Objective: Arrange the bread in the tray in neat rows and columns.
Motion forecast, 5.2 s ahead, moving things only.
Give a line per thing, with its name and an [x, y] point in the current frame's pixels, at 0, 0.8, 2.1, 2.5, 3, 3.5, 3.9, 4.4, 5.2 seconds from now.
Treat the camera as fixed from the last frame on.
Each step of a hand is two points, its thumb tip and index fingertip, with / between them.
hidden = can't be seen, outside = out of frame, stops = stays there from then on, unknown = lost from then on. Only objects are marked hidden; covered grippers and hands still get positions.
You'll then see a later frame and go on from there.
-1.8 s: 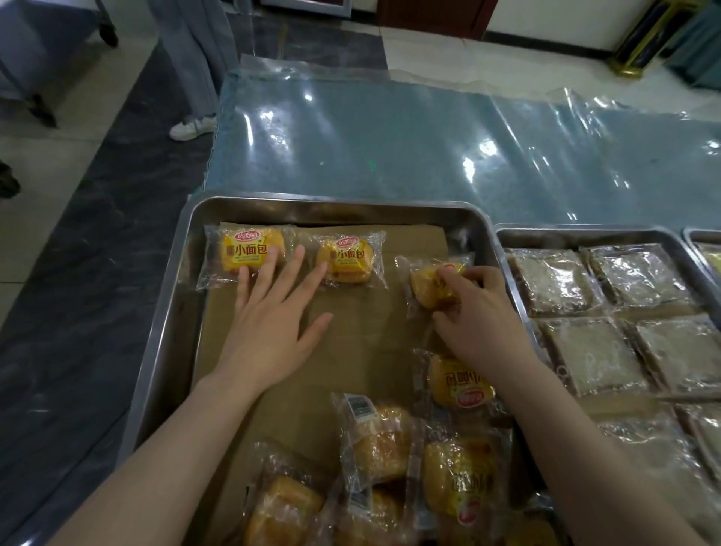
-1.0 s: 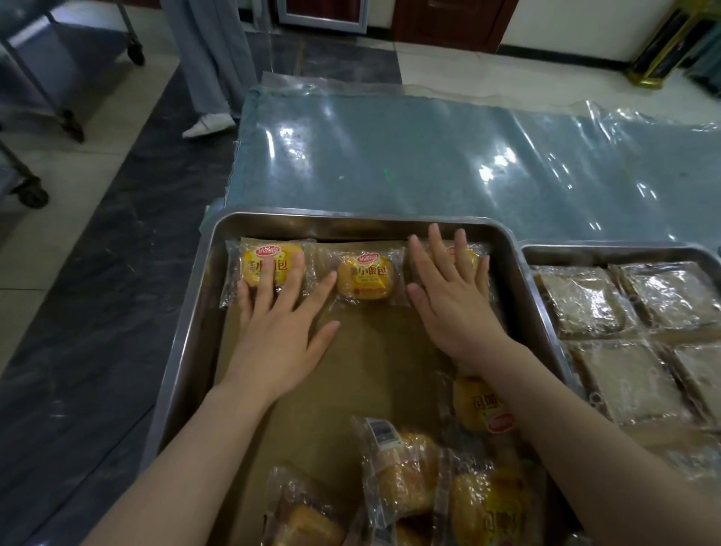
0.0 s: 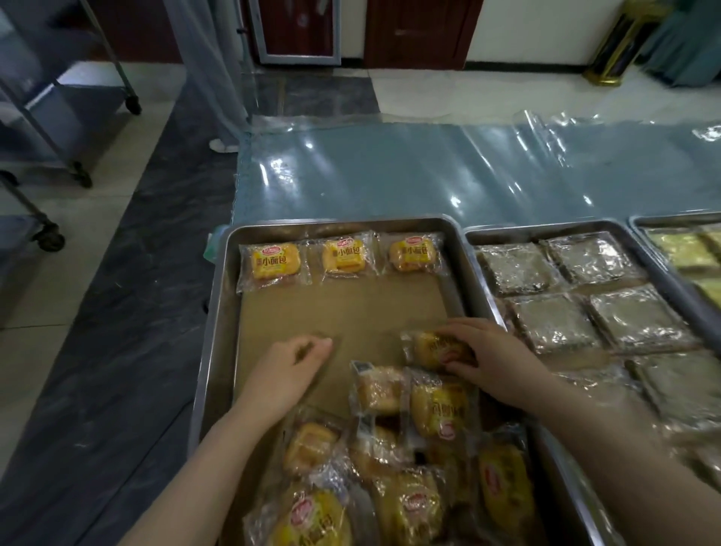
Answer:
yellow wrapped bun: [437, 350] [412, 331] [412, 318] [426, 296] stops
yellow wrapped bun: [381, 391] [299, 320] [318, 328] [353, 303] [369, 300] [363, 302] stops
yellow wrapped bun: [439, 408] [439, 408] [439, 408] [439, 408] [439, 408] [426, 400] [413, 373] [297, 351] [259, 312]
left hand: [332, 337]/[336, 346] [284, 331]/[277, 315] [339, 367]/[326, 308] [382, 330]/[355, 282] [380, 341]/[375, 304] [328, 436]/[331, 392] [290, 450]/[288, 396] [239, 444]/[224, 376] [243, 438]/[231, 379]
right hand: [443, 365]/[432, 325] [421, 351]/[419, 317] [407, 333]/[392, 302] [417, 317]/[415, 287] [407, 318]/[415, 289] [420, 406]/[420, 370] [391, 364]/[416, 332] [316, 357]/[343, 307] [249, 362]/[238, 303]

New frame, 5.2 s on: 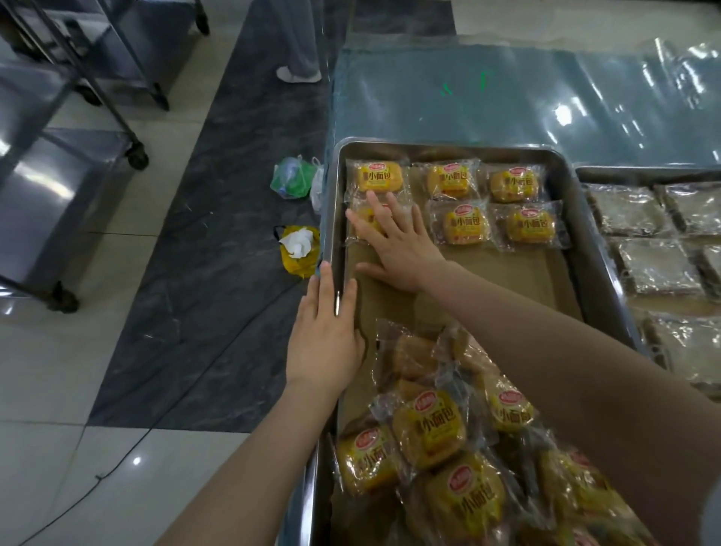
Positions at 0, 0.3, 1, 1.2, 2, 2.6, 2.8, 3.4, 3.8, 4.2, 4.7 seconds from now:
yellow wrapped bun: [412, 358] [412, 358] [416, 349] [393, 295] [397, 302] [388, 300] [393, 299] [383, 271] [390, 262] stops
yellow wrapped bun: [471, 355] [466, 343] [509, 327] [500, 323] [497, 301] [495, 309] [494, 309] [456, 271] [459, 269] [462, 274] [462, 274]
yellow wrapped bun: hidden hidden hidden hidden hidden hidden hidden hidden hidden [558, 388] [563, 324]
yellow wrapped bun: [429, 426] [429, 426] [429, 426] [429, 426] [429, 426] [429, 426] [429, 426] [429, 426] [429, 426] [443, 430] [424, 406]
left hand: [356, 322]/[351, 272] [364, 324]/[367, 280] [401, 345]/[379, 304] [385, 300]/[363, 255] [438, 346]/[422, 299] [401, 318]/[370, 275] [398, 319]/[404, 296] [412, 307]/[414, 263] [415, 300]/[418, 254] [444, 390]/[431, 336] [429, 419]/[410, 356]
right hand: [356, 265]/[351, 210] [447, 306]/[445, 295] [503, 353]/[502, 328] [493, 365]/[484, 335] [494, 333]/[484, 297] [507, 320]/[505, 288] [487, 338]/[486, 290] [439, 310]/[431, 258] [440, 307]/[438, 252] [494, 390]/[506, 397] [615, 305]/[609, 300]

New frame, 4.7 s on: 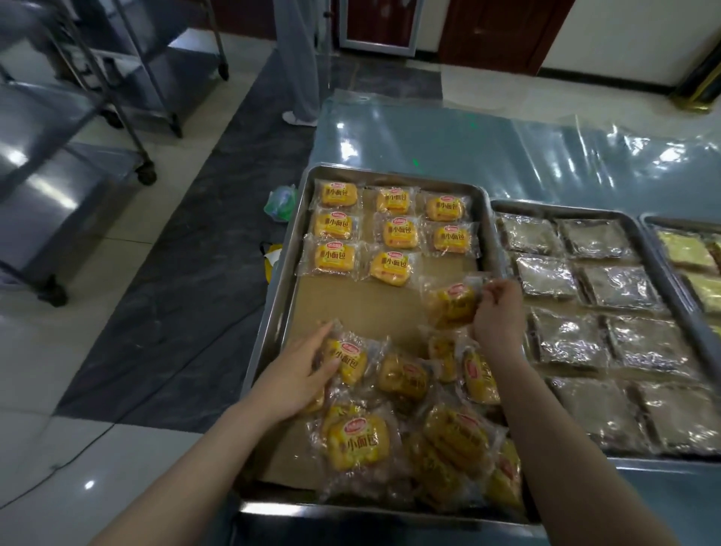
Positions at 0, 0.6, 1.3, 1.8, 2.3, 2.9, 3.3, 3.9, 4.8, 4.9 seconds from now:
yellow wrapped bun: [454, 302] [450, 278] [449, 272] stops
yellow wrapped bun: [346, 359] [346, 358] [344, 358] [321, 313] [326, 306] [325, 308] [325, 306] [327, 299] stops
yellow wrapped bun: [403, 377] [403, 377] [403, 377] [403, 377] [403, 377] [383, 353] [388, 318] [391, 301] stops
left hand: [342, 359]/[336, 315] [344, 366]/[334, 320] [345, 382]/[321, 328] [345, 351]/[334, 301] [356, 345]/[347, 300] [352, 345]/[341, 301] [347, 343]/[342, 300] [362, 336]/[350, 291] [358, 352]/[345, 304] [362, 363]/[350, 313]
right hand: [491, 289]/[485, 284] [418, 308]/[429, 269] [364, 342]/[371, 348] [347, 289]/[344, 303] [371, 296]/[369, 294] [402, 321]/[401, 298] [382, 336]/[386, 289] [365, 332]/[374, 285] [500, 365]/[499, 348] [501, 374]/[496, 345]

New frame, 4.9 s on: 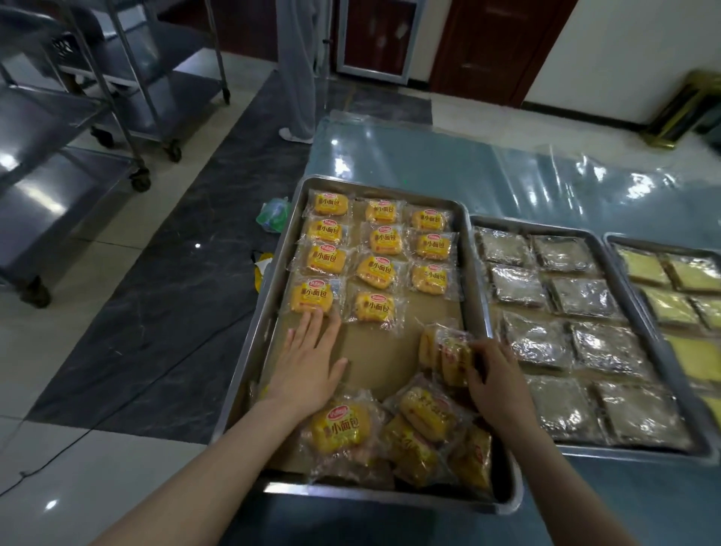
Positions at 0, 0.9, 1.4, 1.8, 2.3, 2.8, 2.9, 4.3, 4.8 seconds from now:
yellow wrapped bun: [454, 359] [491, 328] [465, 306] [435, 318] stops
yellow wrapped bun: [429, 349] [447, 348] [409, 338] [367, 360] [338, 368] [318, 342] [322, 343] [316, 338] [312, 339]
yellow wrapped bun: [426, 412] [426, 412] [426, 412] [426, 412] [404, 373] [413, 374] [418, 368] [447, 359] [447, 359]
yellow wrapped bun: [340, 427] [340, 427] [340, 427] [340, 427] [340, 427] [340, 427] [340, 427] [340, 427] [359, 428]
left hand: [346, 355]/[337, 309] [440, 353]/[418, 349] [391, 349]/[382, 348] [353, 370]/[341, 369] [320, 375]/[313, 375] [310, 351]/[270, 330] [313, 347]/[303, 316] [329, 376]/[309, 335] [317, 412]/[290, 371]
right hand: [473, 369]/[469, 343] [508, 321]/[508, 325] [477, 300]/[490, 289] [426, 339]/[411, 311] [395, 372]/[385, 341] [406, 387]/[401, 347] [411, 378]/[411, 342] [395, 398]/[395, 380] [355, 419]/[364, 384]

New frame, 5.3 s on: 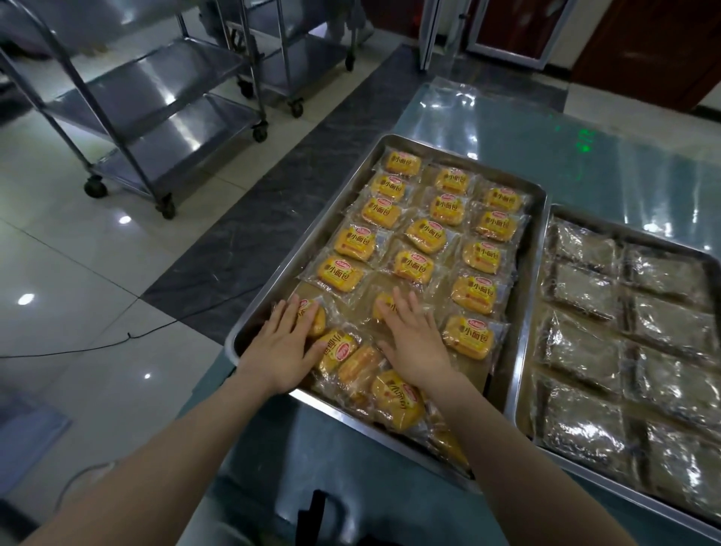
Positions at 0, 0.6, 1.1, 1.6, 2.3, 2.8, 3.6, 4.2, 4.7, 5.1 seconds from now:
yellow wrapped bun: [391, 307] [403, 294] stops
yellow wrapped bun: [309, 319] [313, 320] [318, 324] [313, 323] [312, 323] [311, 324] [309, 319] [319, 317] [331, 303] [322, 295]
yellow wrapped bun: [336, 350] [336, 350] [336, 350] [336, 350] [336, 350] [336, 350] [332, 352] [382, 318] [379, 298] [368, 293]
left hand: [327, 339]/[316, 296] [321, 335]/[323, 299] [317, 335]/[325, 300] [315, 333]/[319, 299] [314, 335]/[318, 302] [313, 335]/[319, 301] [316, 325]/[290, 289] [319, 325]/[304, 272] [329, 303]/[324, 262] [328, 298]/[336, 276]
right hand: [379, 338]/[379, 293] [369, 321]/[377, 286] [324, 295]/[318, 275] [321, 255]/[347, 225] [346, 221]/[372, 199] [321, 244]/[349, 211] [317, 362]/[348, 313] [367, 325]/[399, 305] [390, 294]/[396, 292] [375, 294]/[386, 287]

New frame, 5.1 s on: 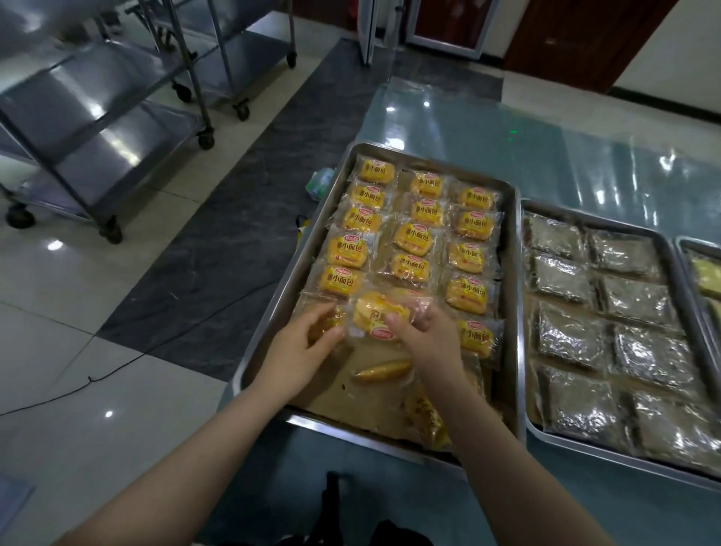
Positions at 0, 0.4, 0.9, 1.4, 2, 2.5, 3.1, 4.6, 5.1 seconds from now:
yellow wrapped bun: [380, 316] [321, 352] [282, 340] [331, 365] [316, 374] [312, 376] [309, 374] stops
yellow wrapped bun: [382, 370] [382, 370] [360, 414] [399, 364] [413, 350] [390, 383] [402, 360] stops
yellow wrapped bun: [459, 389] [459, 389] [459, 389] [459, 389] [459, 389] [459, 389] [463, 388] [468, 370] [468, 370]
yellow wrapped bun: [428, 414] [428, 414] [428, 414] [428, 414] [428, 414] [428, 414] [428, 414] [383, 403] [389, 384]
left hand: [339, 326]/[342, 302] [294, 337]/[301, 336] [253, 321]/[272, 313] [345, 365]/[363, 333] [340, 401]/[338, 403] [336, 399]/[334, 403] [343, 396]/[348, 391] [375, 406]/[374, 362] [355, 367]/[362, 386]
right hand: [385, 315]/[394, 306] [335, 372]/[348, 354] [364, 426]/[358, 382] [407, 352]/[405, 350] [417, 361]/[406, 329] [403, 391]/[394, 370] [460, 380]/[483, 357] [437, 389]/[438, 376] [417, 403]/[414, 394]

